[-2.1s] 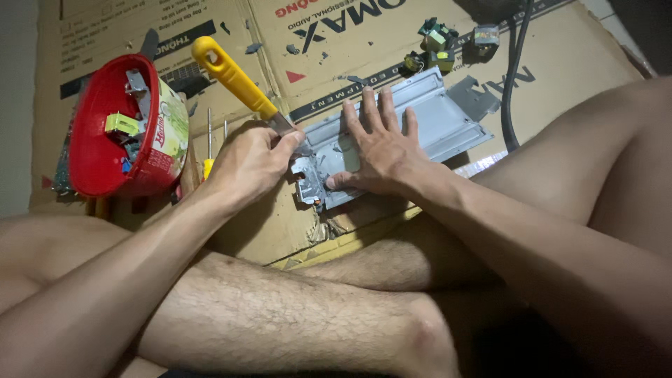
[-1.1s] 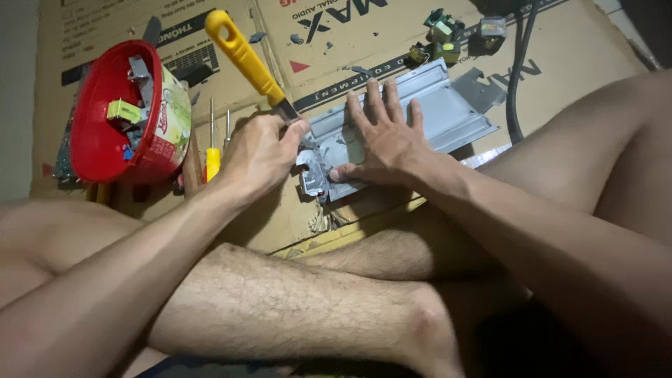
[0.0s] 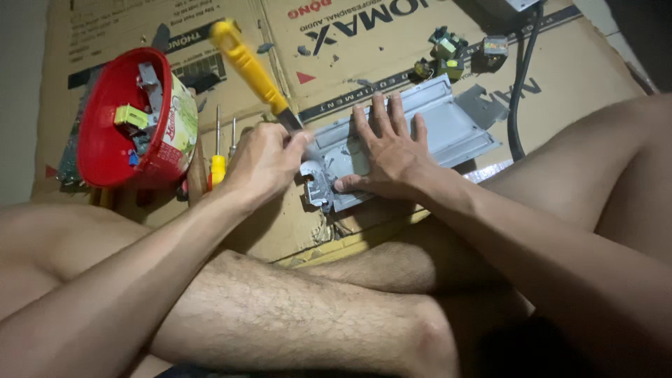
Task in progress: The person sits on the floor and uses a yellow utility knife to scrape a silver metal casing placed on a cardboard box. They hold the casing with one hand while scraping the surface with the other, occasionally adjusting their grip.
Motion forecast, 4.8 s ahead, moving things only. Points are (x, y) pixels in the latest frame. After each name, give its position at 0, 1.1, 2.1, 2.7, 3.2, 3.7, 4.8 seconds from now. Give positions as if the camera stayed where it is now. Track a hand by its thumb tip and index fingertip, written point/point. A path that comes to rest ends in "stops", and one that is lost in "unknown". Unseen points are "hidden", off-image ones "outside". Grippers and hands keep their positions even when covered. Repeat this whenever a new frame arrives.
yellow-handled knife: (278, 107) (274, 103) (269, 102) (302, 119) (263, 101) (285, 109) (286, 102)
left hand: (301, 144)/(302, 159) (302, 133)/(305, 153) (301, 138)/(304, 156) (318, 137)/(320, 154) (293, 135)/(296, 147) (304, 137)/(303, 153) (307, 135)/(312, 154)

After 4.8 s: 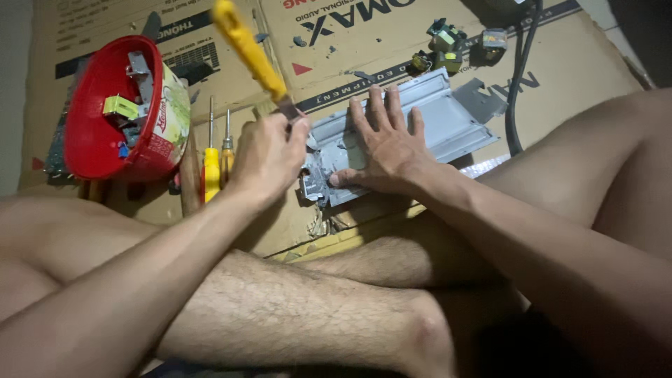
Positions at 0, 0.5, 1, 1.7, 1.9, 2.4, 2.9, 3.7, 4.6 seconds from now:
yellow-handled knife: (279, 94) (300, 108) (300, 110) (299, 105) (310, 108) (306, 87) (287, 74) (303, 97) (283, 91)
left hand: (301, 128)/(306, 149) (317, 133)/(313, 161) (312, 124)/(309, 149) (309, 149)/(301, 170) (320, 144)/(302, 171) (318, 138)/(307, 150) (305, 122)/(296, 141) (316, 149)/(315, 166) (306, 127)/(302, 155)
right hand: (325, 181)/(352, 103) (326, 180)/(353, 102) (326, 180)/(353, 102) (334, 169)/(352, 100) stops

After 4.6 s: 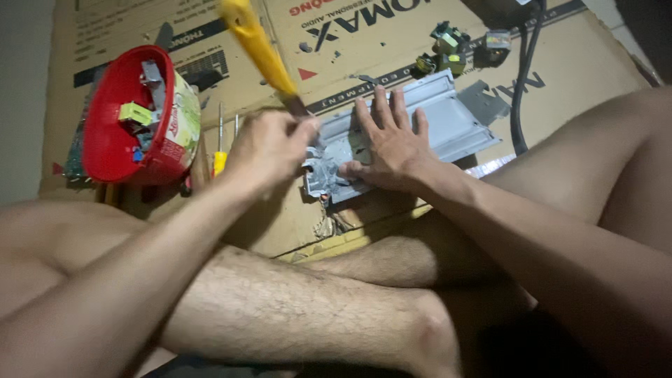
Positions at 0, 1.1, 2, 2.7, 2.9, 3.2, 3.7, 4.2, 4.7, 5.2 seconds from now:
yellow-handled knife: (288, 94) (258, 123) (261, 128) (246, 123) (243, 123) (260, 130) (237, 120) (247, 118) (248, 114) (241, 118)
left hand: (310, 130)/(307, 157) (293, 152)/(286, 169) (302, 159)/(293, 182) (280, 156)/(287, 154) (283, 154)/(289, 153) (303, 160)/(303, 165) (278, 147)/(284, 147) (291, 142)/(296, 147) (286, 142)/(289, 148) (285, 147)/(288, 150)

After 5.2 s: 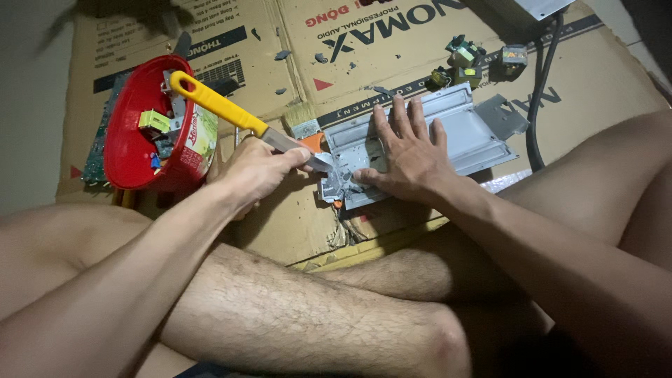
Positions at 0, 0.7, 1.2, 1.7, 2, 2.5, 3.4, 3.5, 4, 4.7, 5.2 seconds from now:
yellow-handled knife: (259, 129) (262, 131) (261, 131) (261, 127) (257, 129) (251, 127) (264, 143) (265, 148) (232, 131) (261, 144) (261, 144)
left hand: (302, 158)/(304, 161) (305, 159)/(308, 165) (304, 157)/(308, 156) (297, 160)/(300, 160) (299, 153)/(301, 154) (277, 177)/(280, 189) (276, 201)/(279, 188) (281, 198)/(284, 190) (286, 182)/(281, 183) (254, 191)/(240, 174) (244, 175)/(229, 170)
right hand: (351, 172)/(376, 109) (352, 174)/(375, 110) (351, 175)/(376, 109) (351, 173)/(375, 110) (353, 174)/(375, 109) (353, 175)/(379, 107) (346, 201)/(356, 138) (345, 201)/(355, 137) (346, 199)/(356, 136) (347, 192)/(357, 135) (350, 193)/(358, 136)

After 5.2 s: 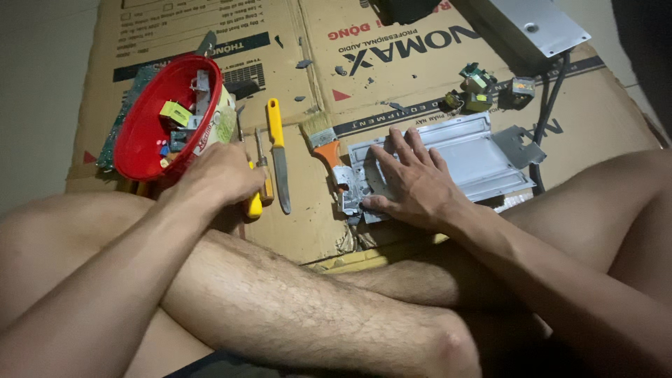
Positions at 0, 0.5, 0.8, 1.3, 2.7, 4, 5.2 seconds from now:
yellow and black utility knife: hidden hidden hidden (111, 155) (283, 169) (234, 177) (234, 170)
left hand: (264, 177)/(248, 171) (124, 151)/(130, 162) (139, 188)/(136, 190) (112, 192)/(105, 185) (301, 177)/(289, 188) (337, 178)/(291, 197) (336, 177)/(287, 193)
right hand: (363, 202)/(373, 148) (365, 205)/(373, 151) (374, 203)/(377, 147) (374, 200)/(378, 144) (365, 194)/(366, 189) (359, 212)/(375, 143) (360, 215)/(370, 147)

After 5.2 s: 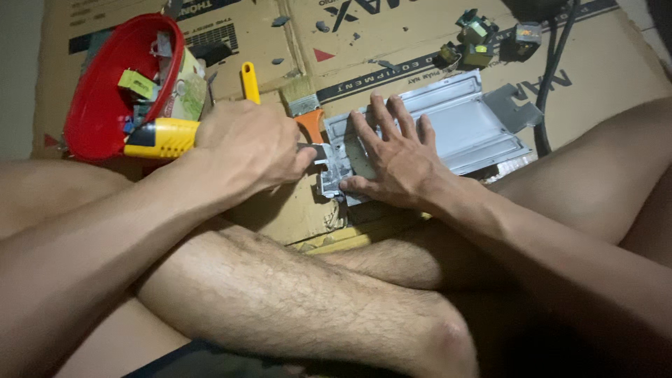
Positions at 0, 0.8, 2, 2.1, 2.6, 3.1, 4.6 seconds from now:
yellow and black utility knife: (193, 139) (196, 159) (178, 159) (185, 161) (191, 156) (212, 106) (216, 92)
left hand: (312, 144)/(258, 164) (320, 160)/(269, 169) (293, 146)/(266, 162) (301, 160)/(276, 174) (296, 148)/(264, 164) (309, 154)/(271, 153) (311, 152)/(270, 141)

